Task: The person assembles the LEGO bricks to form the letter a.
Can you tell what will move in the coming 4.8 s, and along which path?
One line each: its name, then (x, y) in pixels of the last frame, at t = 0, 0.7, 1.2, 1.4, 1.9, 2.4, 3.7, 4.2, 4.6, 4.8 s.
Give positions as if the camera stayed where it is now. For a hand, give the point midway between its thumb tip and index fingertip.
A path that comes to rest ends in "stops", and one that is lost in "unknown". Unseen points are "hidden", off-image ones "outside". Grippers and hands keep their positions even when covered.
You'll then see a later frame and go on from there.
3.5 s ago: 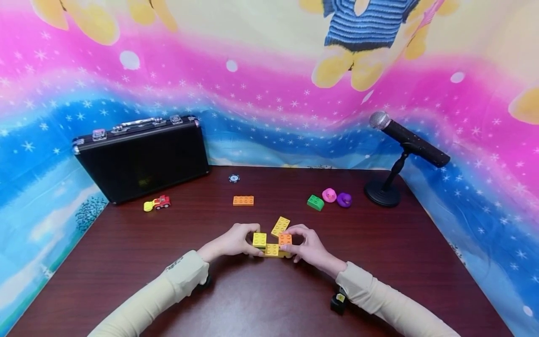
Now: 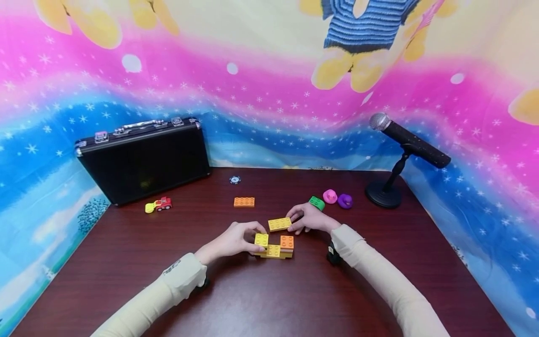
flat yellow LEGO brick: (280, 224) (280, 230) (276, 238) stops
left hand: (261, 242) (262, 242) (262, 242) (262, 242) (262, 242) (264, 239) (264, 243) (264, 241) (264, 242) (259, 228)
right hand: (283, 222) (285, 230) (280, 239) stops

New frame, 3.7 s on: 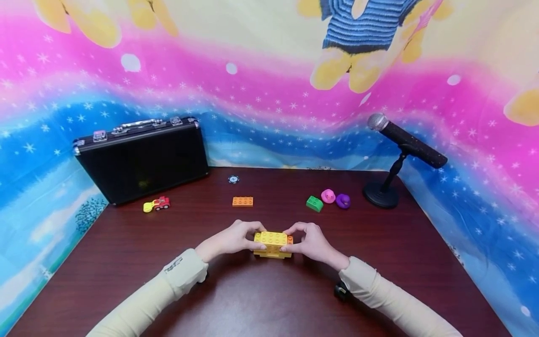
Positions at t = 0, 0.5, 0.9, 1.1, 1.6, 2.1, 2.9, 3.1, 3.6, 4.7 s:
flat orange LEGO brick: (243, 201) (243, 201) (243, 201) (243, 201) (243, 201) (244, 201) (260, 208) (269, 223) (276, 236) (273, 236)
left hand: (262, 242) (263, 241) (263, 241) (258, 228) (232, 197) (234, 201) (250, 210) (258, 224) (265, 237) (262, 238)

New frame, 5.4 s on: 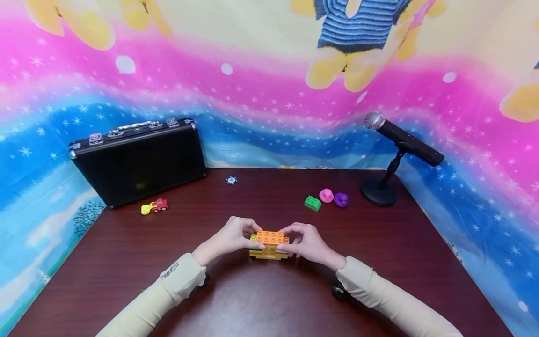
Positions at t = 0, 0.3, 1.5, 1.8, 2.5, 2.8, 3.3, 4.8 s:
multicolored LEGO assembly: (269, 251) (269, 251) (265, 225) (261, 223) stops
flat orange LEGO brick: (269, 238) (270, 237) (264, 208) (261, 208) stops
green LEGO brick: (312, 203) (312, 203) (312, 203) (312, 202) (309, 202) (304, 204) (291, 221) (277, 237)
left hand: (260, 240) (259, 241) (252, 213) (250, 211) (248, 211) (248, 210) (249, 210) (254, 217)
right hand: (274, 240) (274, 240) (308, 203) (313, 202) (308, 203) (304, 206) (293, 221) (278, 235)

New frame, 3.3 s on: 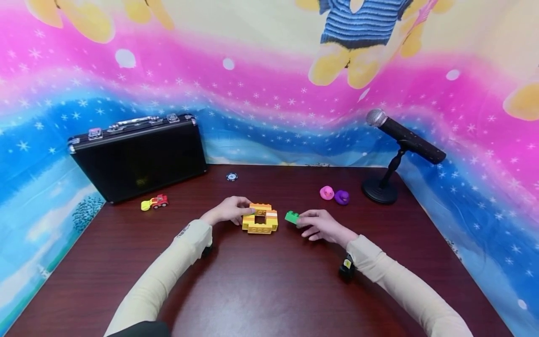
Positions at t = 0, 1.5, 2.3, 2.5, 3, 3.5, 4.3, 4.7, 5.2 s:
green LEGO brick: (292, 218) (278, 234) stops
left hand: (250, 208) (255, 215) stops
right hand: (294, 219) (279, 232) (280, 224) (280, 224) (275, 228) stops

